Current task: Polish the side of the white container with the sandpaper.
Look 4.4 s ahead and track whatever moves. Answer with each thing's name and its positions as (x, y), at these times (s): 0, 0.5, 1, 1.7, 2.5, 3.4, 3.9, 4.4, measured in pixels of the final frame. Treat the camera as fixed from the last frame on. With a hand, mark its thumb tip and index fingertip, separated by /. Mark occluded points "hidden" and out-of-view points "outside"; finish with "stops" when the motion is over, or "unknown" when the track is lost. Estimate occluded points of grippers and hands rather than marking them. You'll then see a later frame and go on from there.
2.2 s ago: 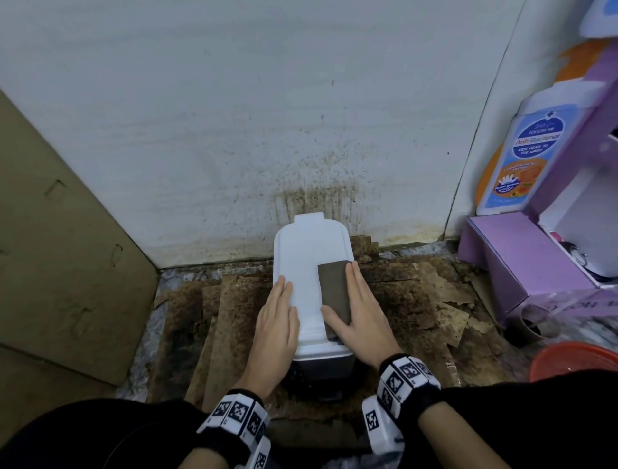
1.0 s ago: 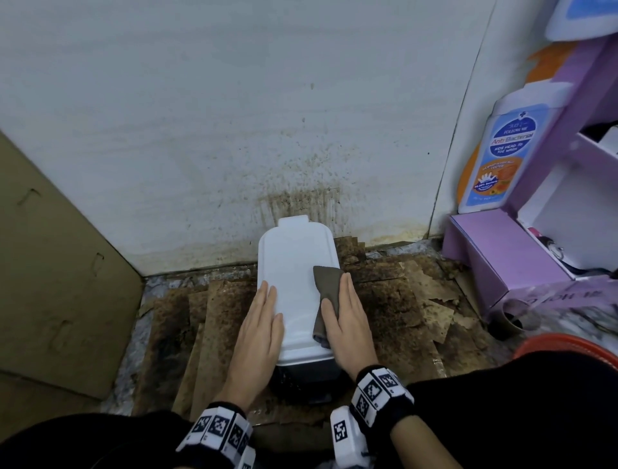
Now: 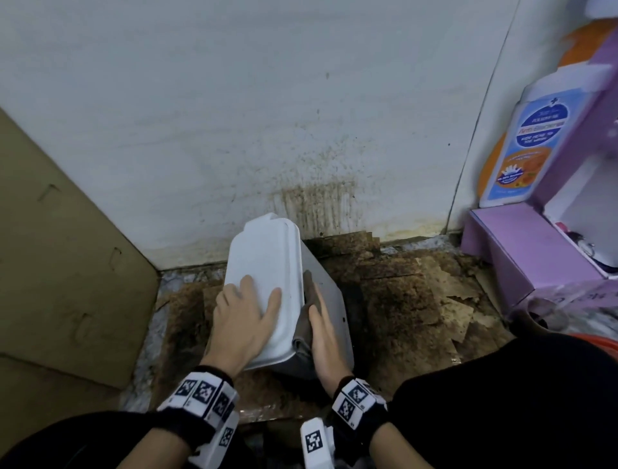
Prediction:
white lidded plastic container: (285, 298) (271, 297) (264, 296) stops
folded grey-brown sandpaper: (307, 311) (279, 316) (275, 314) (298, 322) (311, 327) (285, 323) (327, 337) (323, 333)
left hand: (276, 294)/(252, 287) (246, 293)/(247, 272) (251, 296)/(235, 271) (247, 295)/(230, 268) (246, 295)/(229, 269) stops
right hand: (312, 303)/(312, 283) (284, 312)/(286, 288) (276, 316)/(284, 290) (301, 319)/(307, 298) (311, 324)/(317, 304) (285, 322)/(291, 297) (326, 331)/(335, 316) (322, 331)/(334, 316)

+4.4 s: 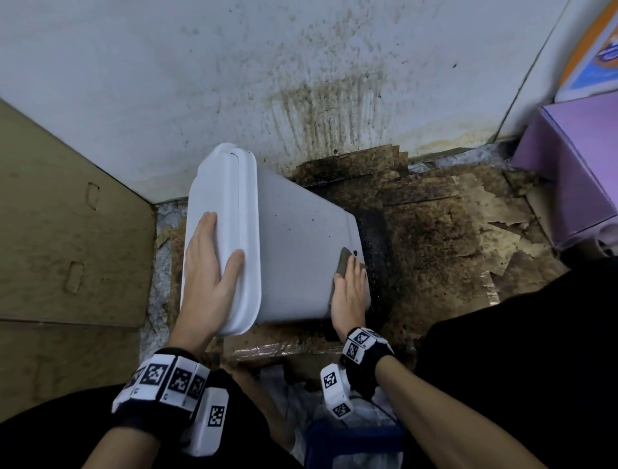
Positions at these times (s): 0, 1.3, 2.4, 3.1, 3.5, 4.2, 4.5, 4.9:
folded grey-brown sandpaper: (342, 276) (342, 280) (270, 218) (331, 229) (300, 217) (325, 220) (341, 232) (300, 227)
right hand: (340, 274)/(354, 255) (344, 278)/(353, 258) (266, 219)/(271, 185) (331, 236)/(334, 222) (296, 214)/(307, 189) (318, 215)/(328, 198) (335, 223)/(346, 211) (300, 226)/(305, 200)

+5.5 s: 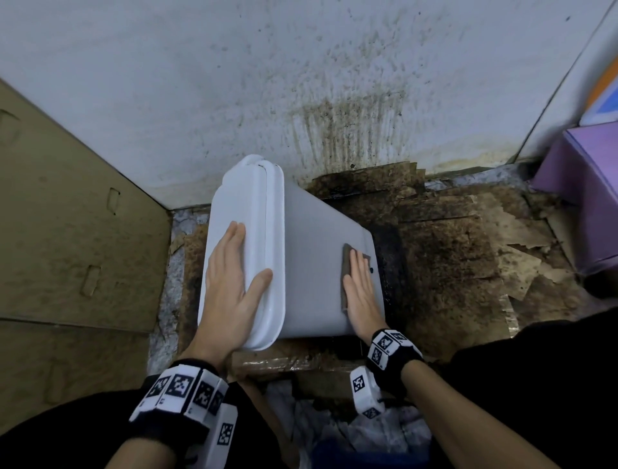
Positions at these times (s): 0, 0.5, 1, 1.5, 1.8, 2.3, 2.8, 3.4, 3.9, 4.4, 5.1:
white lidded plastic container: (285, 258) (285, 259) (286, 259) (283, 259) (284, 258) (283, 260) (287, 261) (294, 261) (292, 264) (301, 264) (345, 263)
folded grey-brown sandpaper: (350, 275) (343, 282) (331, 287) (361, 294) (312, 285) (332, 291) (360, 295) (316, 287) (324, 283) (341, 264) (410, 244)
left hand: (265, 268)/(240, 226) (268, 267)/(241, 224) (268, 268)/(243, 226) (263, 268)/(239, 227) (263, 268)/(241, 227) (256, 271)/(237, 228) (261, 271)/(241, 227) (272, 269)/(248, 225) (280, 269)/(256, 222) (302, 256)/(291, 213) (291, 251)/(280, 230)
right hand: (349, 275)/(353, 251) (343, 283)/(349, 256) (334, 291)/(333, 260) (361, 296)/(371, 274) (313, 286)/(317, 253) (334, 296)/(334, 265) (359, 306)/(359, 286) (310, 294)/(317, 259) (328, 284)/(327, 257) (346, 249)/(336, 227) (407, 252)/(421, 219)

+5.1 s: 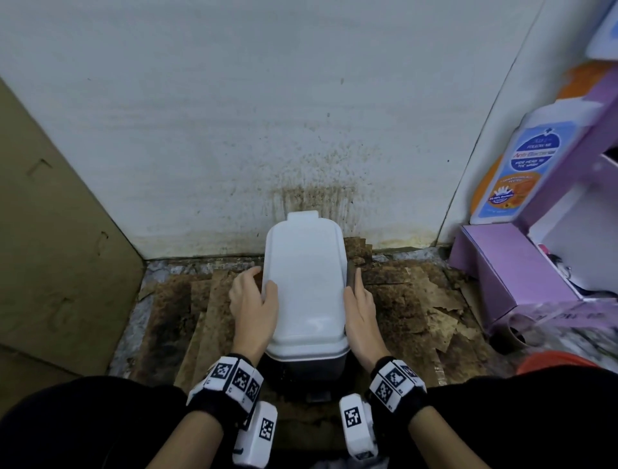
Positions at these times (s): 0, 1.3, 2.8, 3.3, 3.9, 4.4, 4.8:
folded grey-brown sandpaper: (351, 280) (344, 308) (359, 239) (378, 274) (387, 250) (391, 256) (395, 279)
left hand: (268, 280)/(261, 267) (298, 285)/(283, 272) (270, 297)/(249, 297) (268, 279)/(245, 266) (264, 294)/(233, 307) (264, 285)/(238, 290) (260, 268)/(247, 265)
right hand: (348, 283)/(358, 265) (314, 308)/(362, 287) (336, 239)/(366, 224) (348, 271)/(393, 267) (378, 240)/(388, 241) (387, 249)/(388, 243) (392, 271)/(400, 266)

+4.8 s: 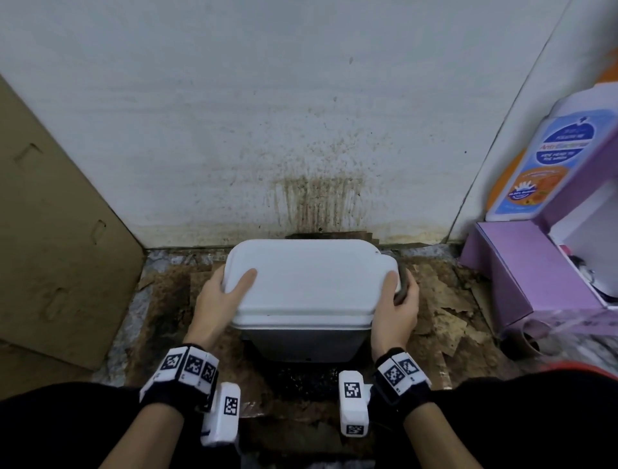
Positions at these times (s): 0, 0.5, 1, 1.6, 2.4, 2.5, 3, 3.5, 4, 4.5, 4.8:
white lidded plastic container: (309, 297) (310, 298) (261, 293) (235, 296) (227, 290) (227, 291) (234, 288) stops
folded grey-brown sandpaper: (402, 282) (402, 274) (337, 268) (309, 263) (270, 269) (267, 267) (270, 269) (282, 277) (268, 274) (312, 300) (292, 286)
left hand: (255, 267)/(243, 262) (245, 272)/(218, 258) (311, 244)/(314, 222) (258, 245)/(263, 219) (235, 244)/(241, 220) (233, 244)/(239, 221) (237, 243)/(243, 221) (230, 243)/(238, 221) (236, 246)/(242, 224) (224, 243)/(233, 222) (226, 243)/(235, 222)
right hand: (399, 274)/(408, 268) (406, 280)/(405, 269) (348, 258)/(342, 240) (324, 250)/(321, 231) (256, 279)/(262, 249) (255, 277)/(261, 247) (266, 274)/(275, 247) (278, 273)/(293, 255) (270, 274)/(278, 248) (313, 296)/(321, 280) (294, 285)/(303, 263)

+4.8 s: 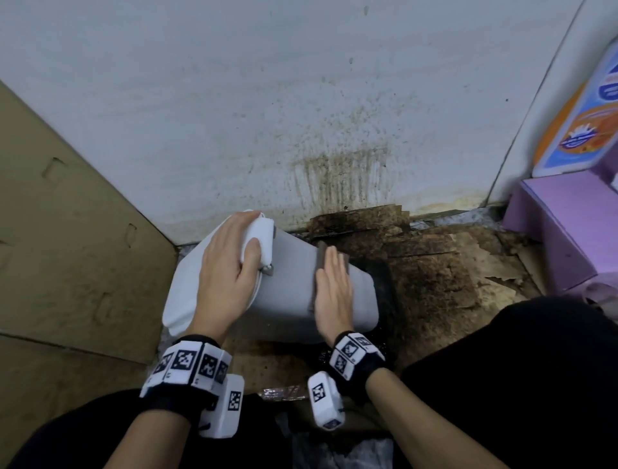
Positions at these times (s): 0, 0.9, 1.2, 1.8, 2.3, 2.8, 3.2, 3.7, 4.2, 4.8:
folded grey-brown sandpaper: (323, 273) (355, 287) (328, 275) (330, 278) (349, 284) (285, 261) (326, 274) (339, 281) (285, 261) (315, 269)
left hand: (251, 237)/(257, 214) (259, 242)/(257, 213) (263, 241)/(260, 213) (260, 239)/(256, 211) (257, 238)/(255, 210) (258, 239)/(255, 212) stops
right hand: (326, 272)/(332, 248) (356, 285)/(362, 266) (329, 272)/(334, 249) (330, 279)/(333, 254) (347, 285)/(354, 264) (282, 266)/(284, 233) (326, 279)/(327, 253) (337, 286)/(344, 262) (280, 267)/(285, 235) (316, 265)/(318, 241)

